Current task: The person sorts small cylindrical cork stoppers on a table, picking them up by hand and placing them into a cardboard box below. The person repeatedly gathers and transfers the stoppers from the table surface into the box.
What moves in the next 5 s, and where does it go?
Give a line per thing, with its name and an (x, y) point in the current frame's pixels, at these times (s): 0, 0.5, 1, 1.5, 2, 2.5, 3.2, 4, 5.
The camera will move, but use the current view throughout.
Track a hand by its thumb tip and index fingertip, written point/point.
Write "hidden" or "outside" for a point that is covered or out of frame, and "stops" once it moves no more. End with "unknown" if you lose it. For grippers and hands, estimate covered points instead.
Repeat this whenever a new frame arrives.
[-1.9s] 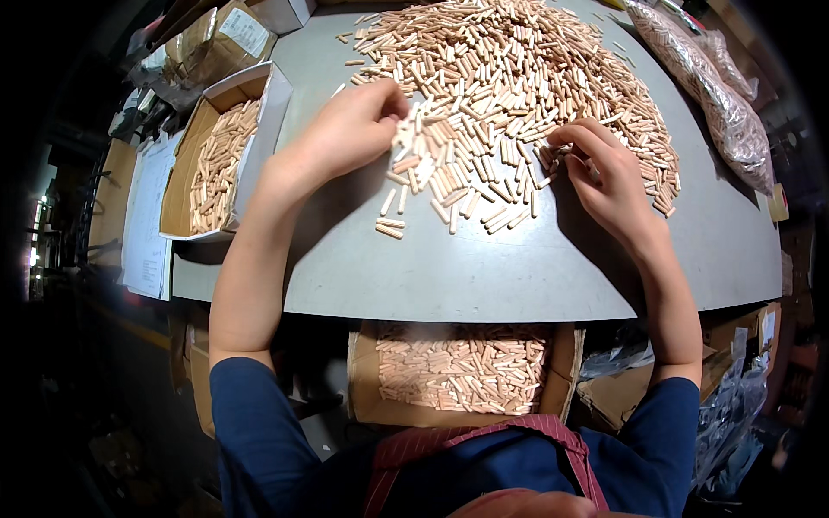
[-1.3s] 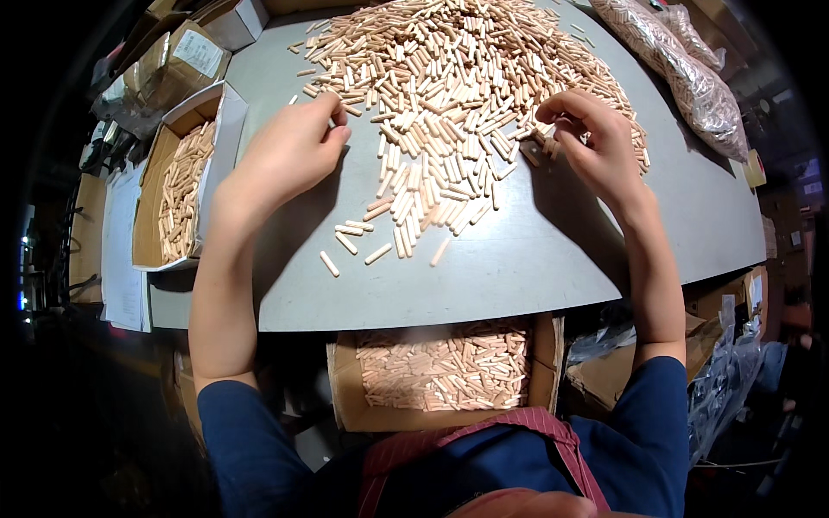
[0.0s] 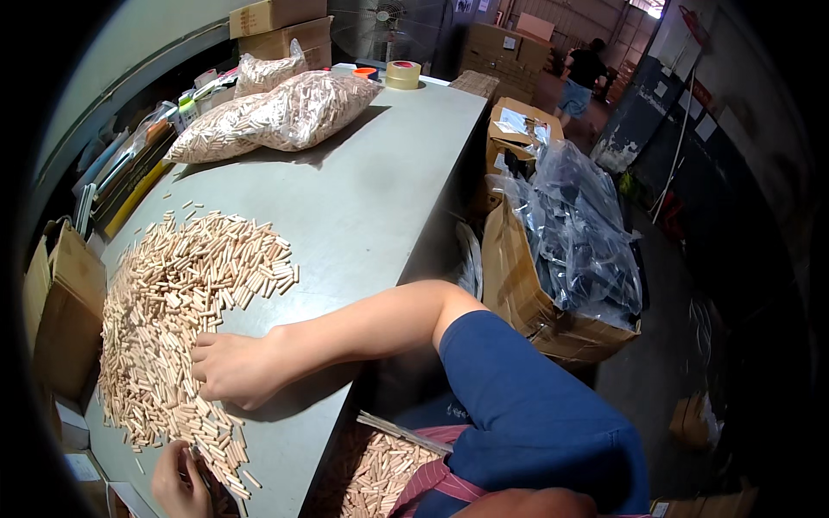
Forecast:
white cardboard box of stoppers: (127, 504) (127, 504) (127, 504) (127, 504) (127, 504) (127, 504) (127, 504) outside outside
small cylindrical stopper: hidden hidden (204, 450) (178, 451) (154, 451) (161, 455) (226, 456) hidden hidden
left hand: (190, 456)/(190, 449) (197, 456)/(191, 444) (192, 456)/(195, 454) (152, 460)/(157, 460) (147, 453)/(147, 436) (145, 443)/(154, 435) (193, 436)/(232, 447) (130, 516)/outside (208, 472)/(203, 481)
right hand: (235, 397)/(225, 389) (224, 435)/(216, 424) (217, 447)/(213, 438) (220, 380)/(209, 372) (218, 300)/(204, 299) (247, 357)/(240, 350) (233, 435)/(225, 433) (231, 427)/(208, 429) (224, 408)/(216, 405)

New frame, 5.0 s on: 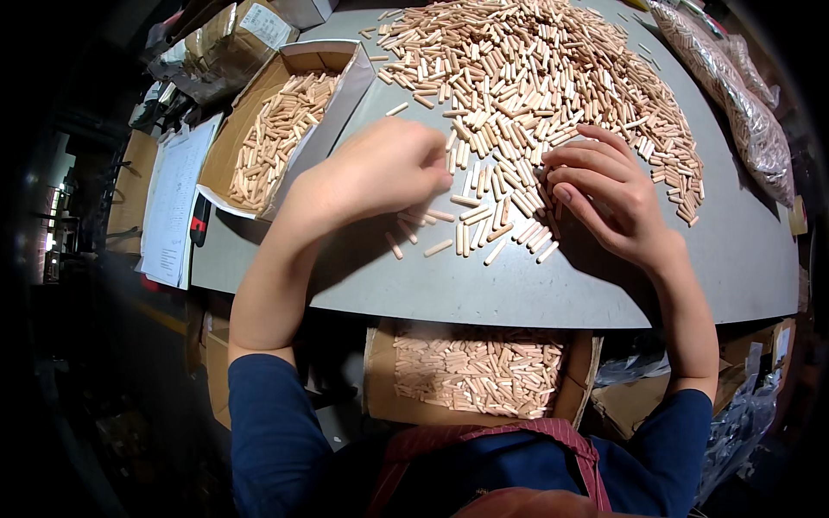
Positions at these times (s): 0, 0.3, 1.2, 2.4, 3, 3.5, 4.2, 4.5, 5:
bunch of small stoppers: (482, 218) (482, 218) (481, 226) (492, 233) (492, 233) (510, 329) hidden hidden hidden
bunch of small stoppers: hidden hidden hidden hidden hidden (515, 174) (520, 199) (517, 220) (517, 220)
left hand: (445, 182)/(422, 175) (458, 179)/(429, 173) (439, 221)/(422, 220) (448, 177)/(443, 175) (437, 206)/(420, 216) (453, 334)/(474, 334) (468, 172)/(485, 155) (449, 151)/(462, 154) (437, 207)/(425, 199)
right hand: (564, 191)/(560, 178) (573, 179)/(569, 173) (589, 163)/(588, 151) (590, 183)/(574, 170) (609, 182)/(593, 173) (582, 332)/(549, 327) (587, 187)/(564, 163) (596, 177)/(577, 158) (592, 188)/(575, 180)

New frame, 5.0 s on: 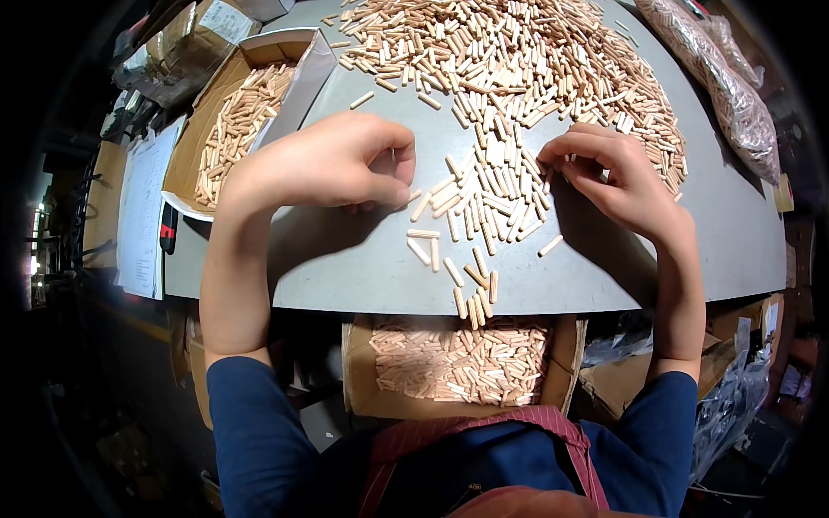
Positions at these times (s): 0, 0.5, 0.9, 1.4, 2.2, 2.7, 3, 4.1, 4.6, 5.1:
bunch of small stoppers: (488, 201) (488, 201) (488, 201) (488, 201) (488, 201) (484, 251) (486, 242) (499, 326) hidden hidden
bunch of small stoppers: hidden hidden hidden hidden hidden hidden (492, 156) (492, 156) (478, 252) hidden
left hand: (404, 194)/(391, 186) (381, 184)/(369, 180) (405, 194)/(386, 189) (423, 165)/(415, 171) (426, 169)/(430, 183) (421, 303)/(429, 306) (440, 162)/(441, 165) (442, 299)/(453, 297) (484, 236)/(492, 231) (424, 83)/(421, 46)
right hand: (568, 166)/(550, 158) (576, 173)/(553, 159) (574, 167)/(554, 156) (584, 151)/(568, 138) (572, 177)/(552, 165) (582, 283)/(557, 285) (573, 170)/(557, 164) (563, 282)/(540, 275) (519, 249)/(507, 244) (553, 97)/(545, 71)

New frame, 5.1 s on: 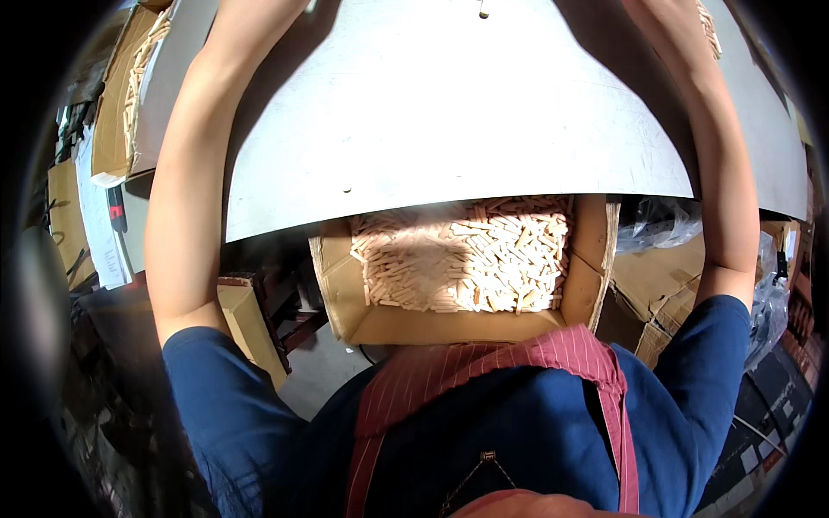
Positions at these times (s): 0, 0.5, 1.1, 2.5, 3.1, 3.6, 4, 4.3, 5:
bunch of small stoppers: hidden (477, 14) outside (468, 45) stops
small cylindrical stopper: hidden hidden hidden hidden hidden outside outside outside (119, 68)
left hand: outside outside outside (373, 3)/outside (382, 158)/(370, 126) outside outside outside (106, 70)/(123, 46)
right hand: outside outside (482, 171)/(423, 32) outside outside outside outside (547, 20)/outside outside

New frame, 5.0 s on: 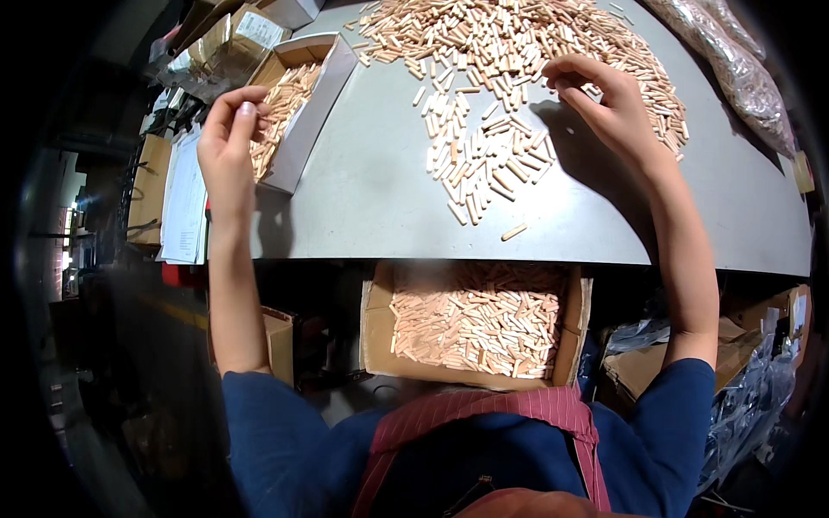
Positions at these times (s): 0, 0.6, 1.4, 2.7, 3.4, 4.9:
bunch of small stoppers: (484, 162) (484, 162) (484, 162) (484, 162) (482, 186) hidden
small cylindrical stopper: hidden (516, 144) (501, 133) hidden hidden hidden
left hand: (251, 105)/(263, 94) (451, 93)/(469, 88) (481, 136)/(481, 123) (293, 27)/(316, 24) (464, 139)/(479, 139) (465, 129)/(462, 126)
right hand: (566, 87)/(548, 71) (532, 142)/(525, 137) (529, 142)/(514, 121) (559, 107)/(548, 98) (557, 148)/(537, 139) (543, 128)/(529, 131)

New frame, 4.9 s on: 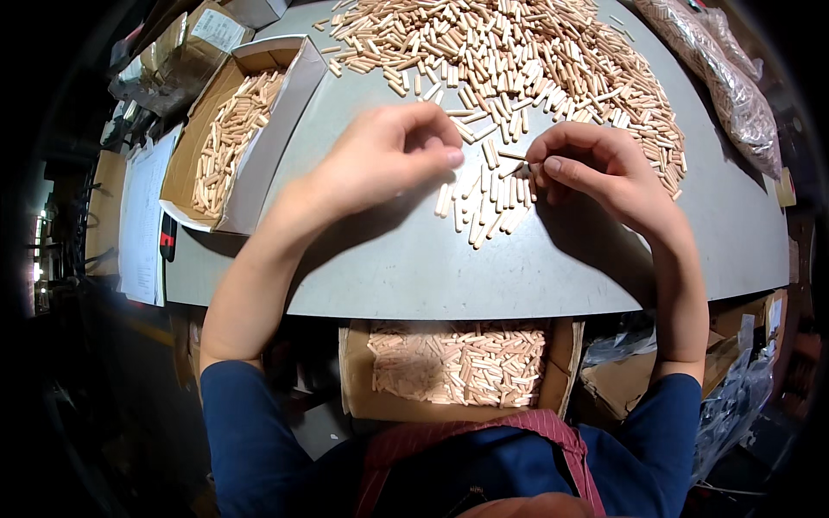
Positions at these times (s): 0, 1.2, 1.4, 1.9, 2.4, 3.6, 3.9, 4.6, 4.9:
small cylindrical stopper: hidden hidden hidden (490, 147) (490, 170) (495, 186) (494, 198) (493, 194) (491, 184)
left hand: (459, 161)/(454, 154) (425, 144)/(438, 146) (413, 117)/(428, 96) (441, 137)/(462, 113) (484, 180)/(476, 163) (480, 189)/(483, 186) (484, 205)/(476, 201) (479, 200)/(477, 207) (481, 193)/(473, 192)
right hand: (550, 165)/(532, 165) (550, 174)/(530, 169) (559, 145)/(540, 127) (505, 162)/(502, 140) (509, 169)/(503, 151) (512, 172)/(503, 150) (505, 190)/(498, 172) (509, 194)/(510, 181) (508, 186)/(503, 171)

